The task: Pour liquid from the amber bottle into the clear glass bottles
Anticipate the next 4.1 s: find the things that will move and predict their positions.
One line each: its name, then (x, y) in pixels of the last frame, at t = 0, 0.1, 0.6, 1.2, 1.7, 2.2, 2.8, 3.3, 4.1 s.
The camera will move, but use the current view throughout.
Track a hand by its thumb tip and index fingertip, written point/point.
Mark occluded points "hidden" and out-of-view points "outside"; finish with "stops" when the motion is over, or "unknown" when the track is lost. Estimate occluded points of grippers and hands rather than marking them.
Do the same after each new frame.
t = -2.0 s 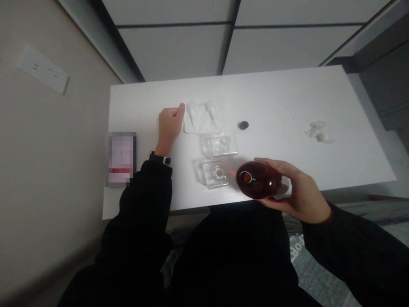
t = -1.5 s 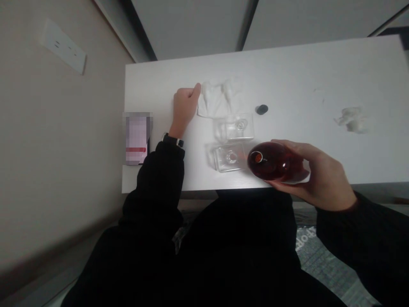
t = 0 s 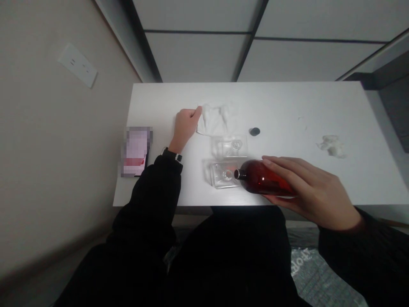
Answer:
right hand: (265, 186)/(262, 156) (265, 186)/(261, 156) (265, 185)/(261, 157) (265, 186)/(260, 156) (267, 186)/(260, 158) (270, 185)/(263, 156) (273, 186)/(264, 157) (275, 183)/(261, 159) (276, 189)/(266, 159)

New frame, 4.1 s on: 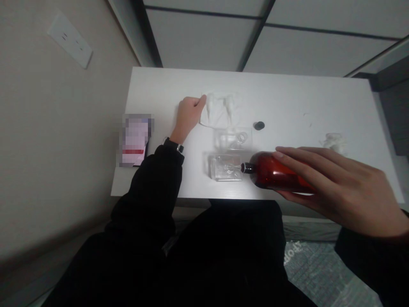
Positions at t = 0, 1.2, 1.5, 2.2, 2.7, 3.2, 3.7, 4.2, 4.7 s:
amber bottle: (280, 171) (279, 171) (276, 175) (293, 181) (297, 182) (293, 177) (291, 176) (297, 176) (296, 175)
clear square glass bottle: (236, 139) (236, 139) (236, 139) (236, 139) (252, 153) (254, 162) (250, 159) (256, 156) (240, 162)
left hand: (204, 95)/(193, 109) (205, 95)/(196, 112) (206, 94)/(192, 109) (230, 139)/(231, 121) (261, 153)/(261, 137) (237, 178)/(246, 136) (244, 169)/(252, 135) (252, 168)/(255, 145) (229, 175)/(239, 149)
right hand: (281, 182)/(275, 151) (278, 184)/(271, 150) (265, 189)/(278, 152) (271, 184)/(312, 175) (279, 184)/(314, 175) (276, 181)/(308, 168) (269, 180)/(303, 167) (272, 178)/(313, 169) (273, 180)/(316, 165)

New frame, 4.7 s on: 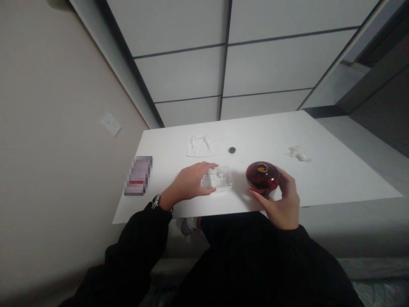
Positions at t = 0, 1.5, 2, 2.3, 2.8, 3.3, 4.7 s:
amber bottle: (263, 178) (247, 166) (250, 164) (250, 164) (253, 162) (255, 160) (258, 157)
left hand: (214, 191)/(217, 168) (196, 146)/(185, 155) stops
right hand: (248, 187)/(272, 167) (249, 171)/(238, 155) (250, 171)/(237, 156) (251, 170)/(236, 156) (253, 168)/(238, 154) (255, 166)/(238, 153) (259, 164)/(240, 153)

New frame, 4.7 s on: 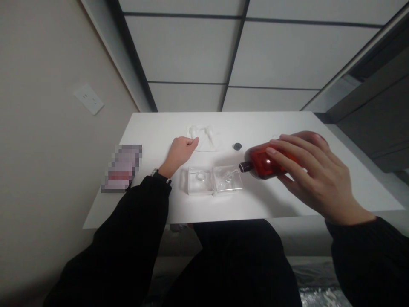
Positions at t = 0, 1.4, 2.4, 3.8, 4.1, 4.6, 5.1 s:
amber bottle: (284, 156) (288, 154) (288, 150) (277, 152) (275, 153) (272, 151) (268, 150)
left hand: (198, 139)/(185, 147) (199, 139)/(186, 147) (200, 139)/(187, 147) (201, 139)/(187, 147) (201, 139)/(187, 148) (199, 138)/(186, 147) (188, 136)/(181, 148)
right hand: (278, 164)/(268, 148) (285, 161)/(270, 148) (281, 159)/(269, 148) (278, 161)/(251, 154) (274, 164)/(247, 158) (273, 161)/(239, 159) (264, 157)/(230, 163)

